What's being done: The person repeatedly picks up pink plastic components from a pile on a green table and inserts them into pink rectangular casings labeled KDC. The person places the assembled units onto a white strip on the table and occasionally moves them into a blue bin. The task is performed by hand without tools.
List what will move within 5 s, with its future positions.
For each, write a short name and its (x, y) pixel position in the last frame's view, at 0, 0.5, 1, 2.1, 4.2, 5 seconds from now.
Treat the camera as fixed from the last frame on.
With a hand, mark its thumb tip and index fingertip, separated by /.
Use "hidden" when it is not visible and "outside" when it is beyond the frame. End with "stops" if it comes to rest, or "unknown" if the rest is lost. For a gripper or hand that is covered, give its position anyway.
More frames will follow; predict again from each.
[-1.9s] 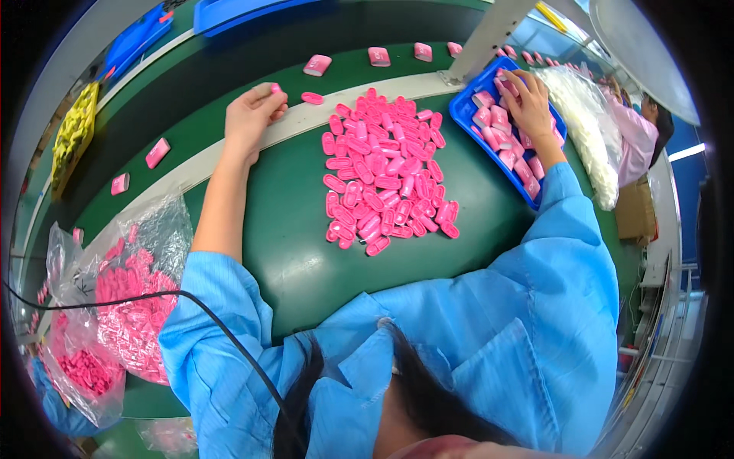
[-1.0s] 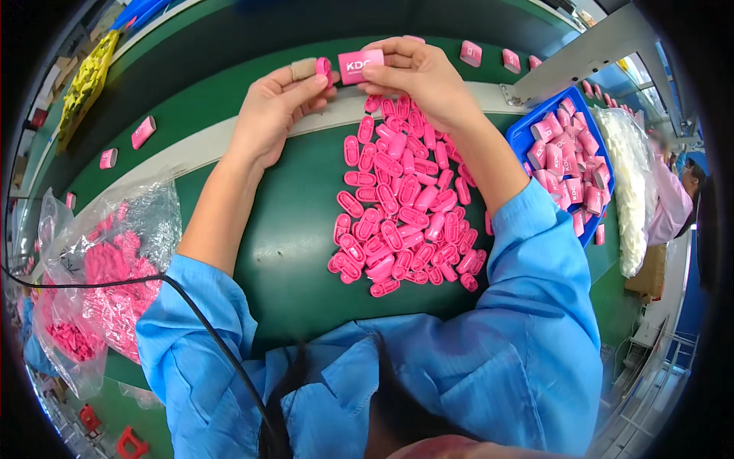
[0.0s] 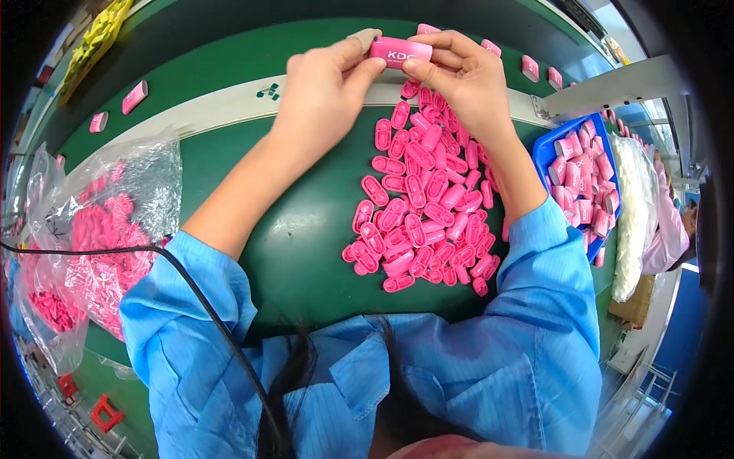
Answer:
pink KDC casing: (403, 53) (364, 29) (153, 92) stops
pink KDC casing: hidden hidden (410, 39) (406, 52) (406, 56) (393, 44)
pink KDC casing: hidden hidden hidden hidden (451, 36) (426, 38)
pink oval cap: (375, 49) (348, 37) (331, 33) hidden hidden hidden
pink oval cap: hidden (411, 83) (408, 76) (382, 52) (376, 48) (370, 43)
left hand: (382, 63)/(374, 41) (344, 23)/outside (405, 87)/(394, 67) (393, 81)/(377, 40) (377, 52)/(380, 43) (370, 62)/(359, 25)
right hand: (412, 61)/(413, 40) (369, 24)/(375, 16) (412, 38)/(416, 27) (412, 60)/(418, 39) (414, 62)/(409, 48) (401, 48)/(400, 33)

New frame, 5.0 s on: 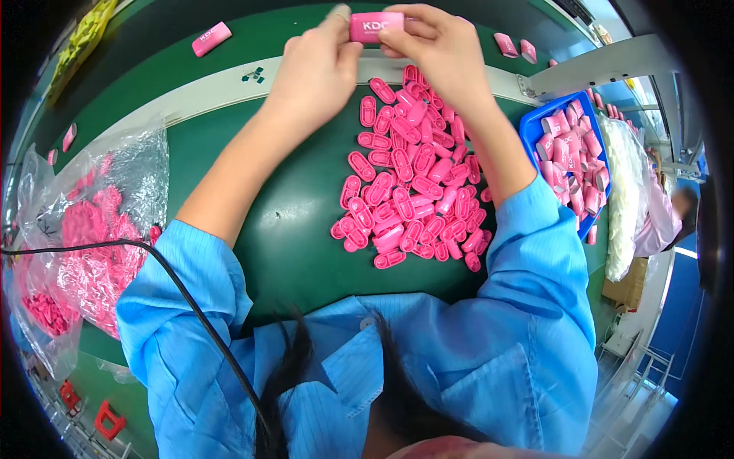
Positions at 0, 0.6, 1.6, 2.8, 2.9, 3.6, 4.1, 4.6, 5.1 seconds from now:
pink KDC casing: (376, 26) (201, 53) stops
pink KDC casing: (410, 21) (395, 24) (396, 45) (341, 14) stops
pink KDC casing: (478, 33) (478, 33) (478, 33) (399, 34) (396, 40) (393, 47) (376, 37) (331, 24) (331, 24)
pink KDC casing: hidden hidden hidden hidden hidden (422, 20) (422, 20) (402, 19) (401, 48)
pink oval cap: (353, 26) (319, 23) hidden hidden hidden hidden hidden hidden hidden
pink oval cap: (382, 91) (382, 84) (369, 42) hidden hidden hidden hidden hidden hidden
pink oval cap: hidden (361, 114) (361, 114) (362, 51) (359, 45) (368, 40) (359, 36) (330, 25) hidden
left hand: (353, 45)/(343, 9) (370, 89)/(378, 67) (374, 58)/(364, 32) (364, 53)/(367, 34) (362, 46)/(365, 37) (365, 51)/(364, 39) (359, 64)/(353, 30) (402, 140)/(418, 126) (367, 55)/(364, 37)
right hand: (384, 30)/(383, 17) (401, 20)/(414, 17) (405, 56)/(406, 36) (408, 22)/(409, 22) (409, 39)/(404, 24) (406, 54)/(405, 37) (388, 40)/(393, 26) (405, 6)/(415, 5) (411, 37)/(403, 28)

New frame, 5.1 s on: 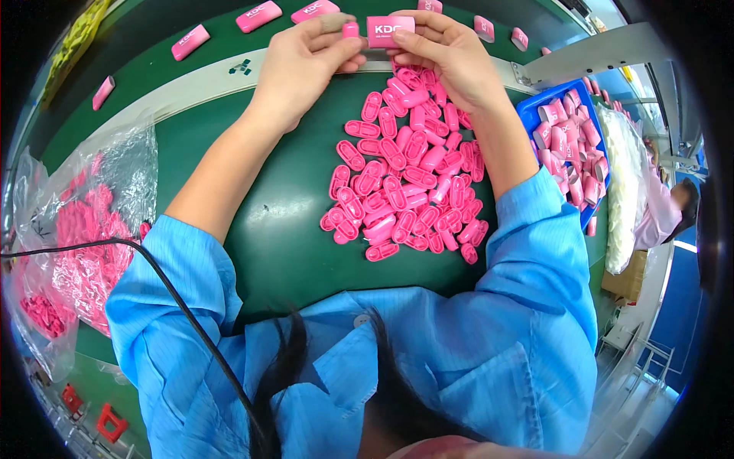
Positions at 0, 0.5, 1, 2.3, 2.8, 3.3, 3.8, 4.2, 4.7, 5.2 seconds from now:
pink KDC casing: (390, 31) (386, 36) (372, 29) (167, 55) stops
pink KDC casing: (430, 6) (430, 6) (430, 6) (387, 30) (384, 35) (365, 22) (228, 31) stops
pink KDC casing: (484, 29) (484, 29) (484, 29) (484, 29) (484, 29) (430, 15) (390, 9) (402, 27) (391, 37) (385, 37)
pink oval cap: hidden hidden hidden (347, 28) (361, 31) (355, 27) (328, 17) hidden hidden hidden
left hand: (358, 43)/(355, 26) (359, 40)/(361, 25) (362, 60)/(347, 15) (348, 32)/(353, 30) (364, 41)/(350, 20) (347, 38)/(338, 5) (416, 101)/(415, 92) (352, 28)/(356, 23) (355, 39)/(361, 27) (369, 48)/(361, 24)
right hand: (402, 25)/(395, 16) (394, 42)/(390, 24) (388, 33)/(389, 15) (399, 33)/(390, 20) (398, 43)/(395, 23) (382, 27)/(381, 13) outside (410, 28)/(406, 17) (392, 41)/(385, 27) (394, 44)/(393, 22)

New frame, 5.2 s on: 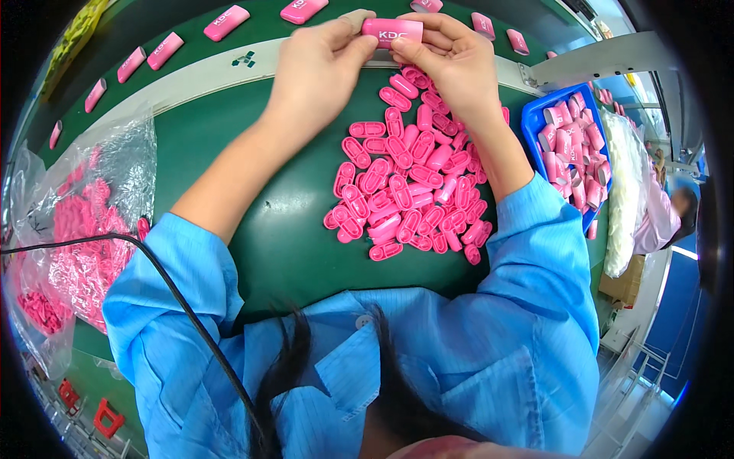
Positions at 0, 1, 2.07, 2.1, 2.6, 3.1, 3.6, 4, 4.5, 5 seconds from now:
pink KDC casing: (393, 33) (317, 1) stops
pink KDC casing: (425, 5) outside (401, 31) (401, 31) (394, 29) outside stops
pink KDC casing: hidden hidden hidden hidden (420, 6) (404, 8) (392, 9) (401, 8) (400, 37) (400, 33)
pink oval cap: (367, 29) outside hidden hidden hidden hidden hidden hidden hidden hidden
pink oval cap: hidden hidden (370, 26) (371, 25) (370, 28) (350, 5) hidden hidden hidden hidden
pink oval cap: hidden hidden hidden hidden hidden hidden (392, 80) (386, 60) (361, 29) (374, 28)
left hand: (375, 44)/(367, 20) (391, 75)/(382, 60) (368, 32)/(370, 20) (370, 34)/(371, 21) (376, 46)/(373, 26) (411, 69)/(375, 61) (404, 64)/(371, 55) (387, 63)/(371, 48) (364, 32)/(362, 17) (373, 39)/(369, 17)
right hand: (401, 41)/(400, 19) outside (404, 35)/(397, 24) (405, 35)/(399, 24) (400, 40)/(404, 15) outside outside (398, 6)/outside (402, 42)/(403, 22) (407, 42)/(404, 21)

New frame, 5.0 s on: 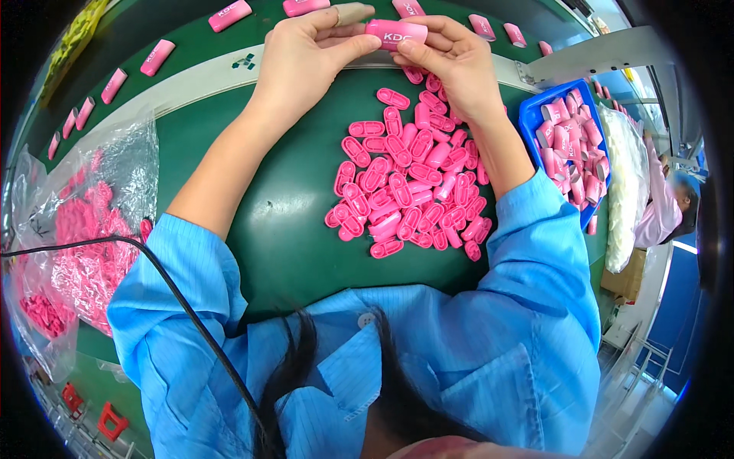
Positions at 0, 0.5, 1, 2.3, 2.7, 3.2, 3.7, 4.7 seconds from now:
pink KDC casing: (398, 34) (376, 23) (279, 5) stops
pink KDC casing: (408, 7) (408, 7) (381, 8) (405, 40) (397, 42) outside stops
pink KDC casing: hidden hidden hidden (430, 11) (417, 12) (404, 12) stops
pink oval cap: (373, 30) (358, 25) (326, 2) hidden hidden hidden hidden hidden
pink oval cap: (393, 98) (393, 98) (395, 99) (372, 32) (368, 37) hidden hidden hidden
left hand: (372, 40)/(368, 18) (364, 47)/(352, 11) (380, 108)/(388, 82) (372, 45)/(362, 20) (376, 53)/(375, 27) (396, 268)/(426, 183) (398, 134)/(416, 79) (359, 18)/(360, 14)
right hand: (405, 43)/(402, 22) (381, 25)/(383, 10) outside (407, 44)/(402, 29) (401, 48)/(395, 34) outside (403, 13)/(411, 4) (400, 21)/(395, 13)

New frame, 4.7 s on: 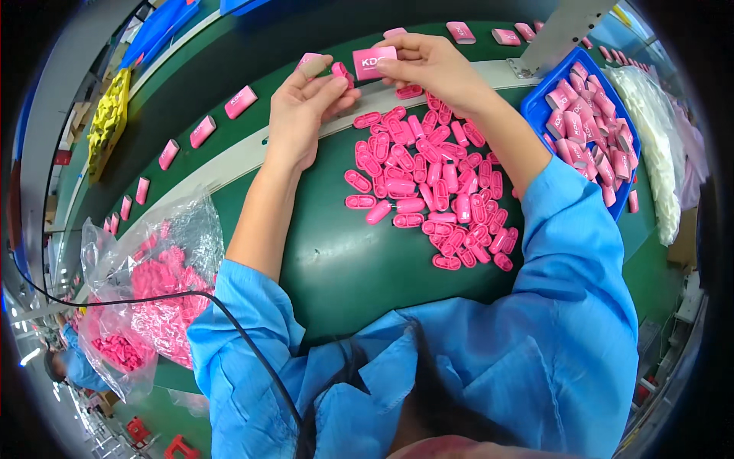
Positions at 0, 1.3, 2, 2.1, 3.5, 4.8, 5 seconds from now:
pink KDC casing: (375, 62) (316, 67) (230, 120) stops
pink KDC casing: (395, 33) hidden (365, 69) (366, 69) (341, 60) (301, 80) (301, 80)
pink oval cap: (342, 76) (313, 77) hidden hidden hidden hidden hidden
pink oval cap: (367, 119) (367, 119) (342, 88) (338, 85) (328, 67) hidden hidden
left hand: (341, 77)/(343, 70) (322, 97)/(311, 68) (341, 93)/(340, 83) (337, 88)/(337, 81) (365, 108)/(387, 90) (346, 97)/(341, 81) (352, 101)/(341, 80)
right hand: (377, 65)/(373, 56) (324, 62)/(326, 46) (369, 72)/(363, 60) (371, 72)/(364, 60) (349, 38)/(350, 24) (371, 87)/(365, 72) (371, 89)/(364, 71)

